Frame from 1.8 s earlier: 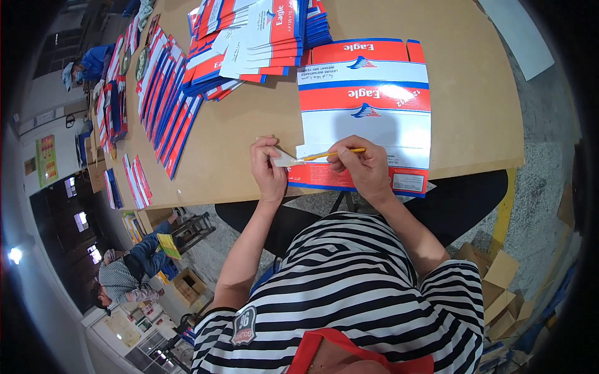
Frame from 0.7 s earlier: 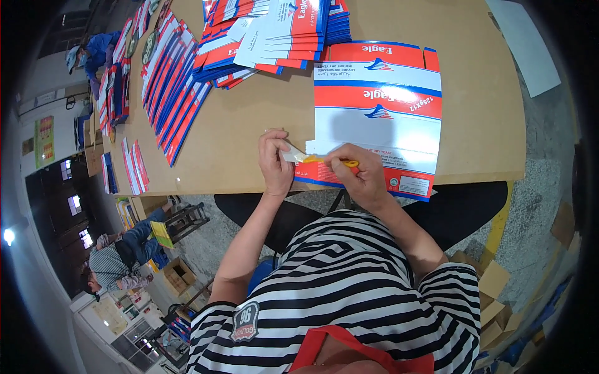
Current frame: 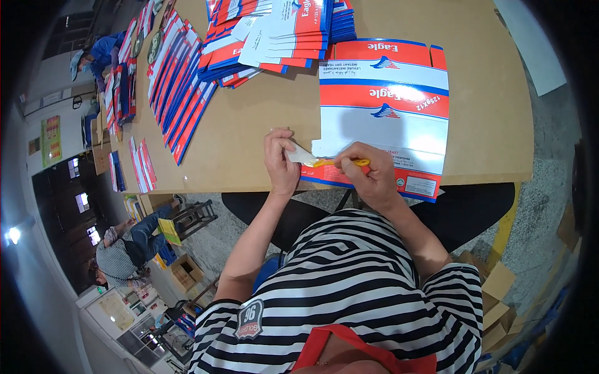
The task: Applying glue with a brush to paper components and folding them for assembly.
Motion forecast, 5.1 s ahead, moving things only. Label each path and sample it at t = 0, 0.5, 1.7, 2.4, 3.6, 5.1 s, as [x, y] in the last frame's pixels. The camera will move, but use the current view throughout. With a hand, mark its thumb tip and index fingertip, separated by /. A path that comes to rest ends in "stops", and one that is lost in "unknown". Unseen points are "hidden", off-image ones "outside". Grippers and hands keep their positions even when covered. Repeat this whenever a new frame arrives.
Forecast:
yellow glue brush: [339, 163] [349, 153] [342, 156] [340, 165] [334, 166] [404, 131]
left hand: [289, 145]/[290, 147] [289, 147]/[288, 150] [290, 146]/[288, 149] [288, 144]/[289, 150] [287, 146]/[289, 150] [305, 142]/[300, 128]
right hand: [346, 159]/[342, 163] [354, 154]/[353, 150] [344, 155]/[346, 155] [346, 169]/[342, 164] [343, 173]/[340, 168] [427, 132]/[419, 129]

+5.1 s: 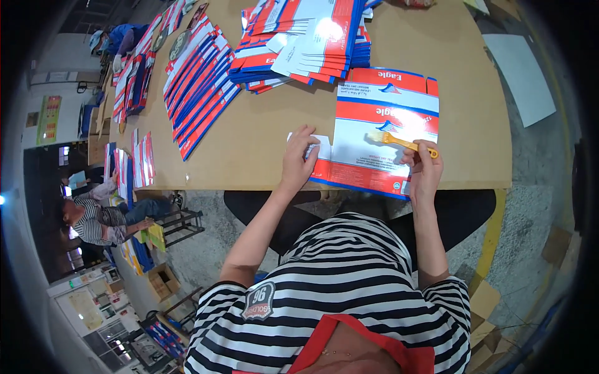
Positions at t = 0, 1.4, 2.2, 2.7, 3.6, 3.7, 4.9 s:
yellow glue brush: [402, 143] [222, 95] [220, 87] [355, 73] [461, 105] [460, 107] [449, 100]
flat red, white and blue Eagle carton: [384, 134] [247, 160] [216, 113] [211, 118] stops
bunch of flat Eagle cartons: [318, 39] [318, 39] [318, 39] [318, 39] [321, 17] [320, 17] [354, 119]
left hand: [315, 150]/[312, 136] [257, 204]/[235, 176] [222, 124]/[204, 119] [271, 106]/[272, 108] [339, 42]/[335, 50] [339, 43]/[335, 51] [289, 177]/[285, 155]
right hand: [422, 144]/[415, 142] [233, 86]/[235, 90] [234, 79]/[235, 80] [378, 80]/[363, 77] [472, 130]/[460, 113] [473, 131]/[461, 114] [472, 123]/[460, 109]

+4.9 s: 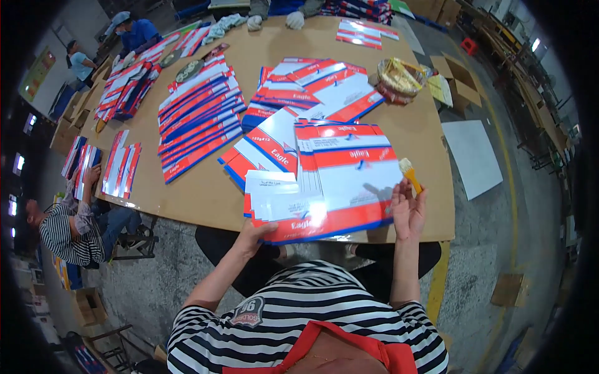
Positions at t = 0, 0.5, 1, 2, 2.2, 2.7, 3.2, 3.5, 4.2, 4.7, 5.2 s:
yellow glue brush: [411, 176] [391, 210] [391, 202] [386, 198] [403, 197] [443, 216] [427, 224] [433, 223] [389, 211] [382, 206] [346, 213]
bunch of flat Eagle cartons: [342, 182] [344, 218] [346, 215] [345, 218] [344, 218] [359, 216] stops
flat red, white and blue Eagle carton: [267, 150] [275, 168] [275, 168] [137, 135] [126, 101] [332, 208] [361, 211] [361, 214] [363, 200] stops
left hand: [274, 223]/[270, 205] [272, 244]/[271, 232] [251, 225]/[261, 230] [93, 170]/[89, 171] [52, 136]/[52, 124] [314, 156]/[310, 149] [307, 226]/[317, 190] [282, 255]/[306, 242] [304, 255]/[316, 222] [295, 204]/[304, 196] [293, 206]/[297, 203]
right hand: [426, 191]/[418, 182] [407, 218]/[399, 211] [409, 213]/[402, 206] [404, 208]/[397, 202] [412, 208]/[407, 202] [444, 229]/[444, 216] [434, 239]/[433, 229] [440, 237]/[439, 226] [410, 221]/[404, 215] [402, 216]/[395, 212] [355, 212]/[348, 213]

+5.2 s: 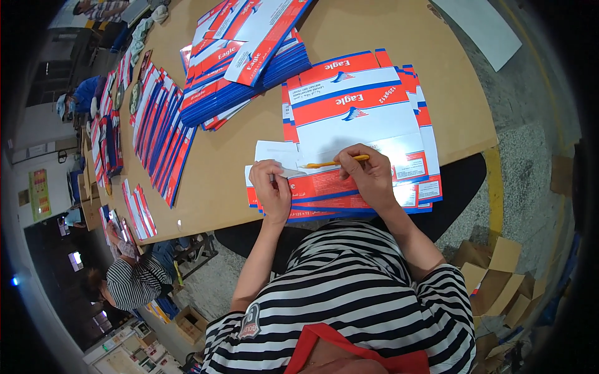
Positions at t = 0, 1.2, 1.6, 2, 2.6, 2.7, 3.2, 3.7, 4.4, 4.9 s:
yellow glue brush: [332, 163] [326, 178] [363, 65] outside outside outside outside outside [348, 150] [323, 171]
flat red, white and blue Eagle carton: [356, 126] [361, 134] [349, 130] [357, 125] [358, 126] [359, 126] [360, 123] [358, 129] [362, 135] [364, 138]
left hand: [279, 173]/[278, 170] [279, 176]/[279, 180] [278, 177]/[279, 175] [285, 174]/[286, 171] [292, 176]/[291, 172] [293, 175]/[291, 172] [292, 173]/[290, 167] [292, 178]/[289, 175] [278, 181]/[281, 182] [277, 182]/[279, 183]
right hand: [342, 158]/[336, 161] [339, 172]/[339, 179] [386, 69]/[380, 59] outside outside outside outside outside [364, 132]/[360, 141] [331, 172]/[328, 167]

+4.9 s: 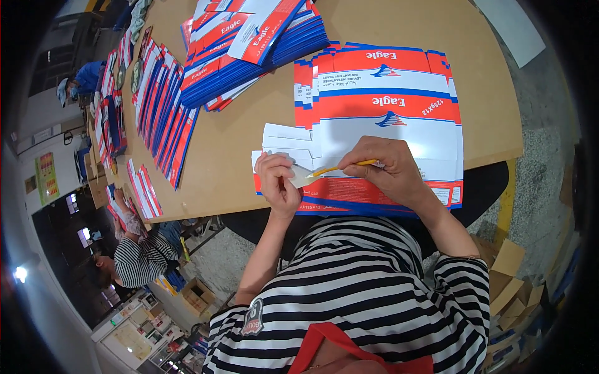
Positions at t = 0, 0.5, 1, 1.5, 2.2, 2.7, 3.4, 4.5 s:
yellow glue brush: [339, 168] [343, 175] [339, 173] [339, 180] [355, 161] [349, 167] [351, 167] [411, 119]
left hand: [286, 170]/[289, 173] [288, 171]/[290, 173] [287, 172]/[291, 174] [286, 171]/[289, 175] [282, 170]/[287, 174] [282, 170]/[287, 174] [282, 174]/[286, 178] [305, 150]/[304, 138]
right hand: [348, 171]/[344, 165] [347, 183]/[344, 176] [347, 183]/[345, 175] [348, 188]/[345, 181] [364, 157]/[358, 156] [351, 158]/[349, 160] [357, 160]/[355, 162] [446, 116]/[430, 117]

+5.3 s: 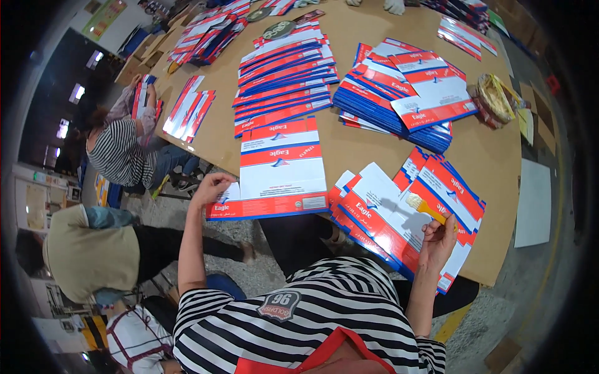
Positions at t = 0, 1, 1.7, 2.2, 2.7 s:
yellow glue brush: [431, 211] [432, 197] [445, 197] hidden hidden
flat red, white and blue Eagle carton: [279, 170] [260, 173] [266, 142] [279, 125] [280, 109]
left hand: [231, 183]/[234, 181] [237, 225]/[240, 204] [242, 175]/[243, 161] [285, 134]/[275, 123] [283, 118]/[280, 115]
right hand: [455, 217]/[444, 213] [457, 204]/[448, 200] [467, 207]/[458, 202] [463, 187]/[455, 183] [470, 184]/[460, 182]

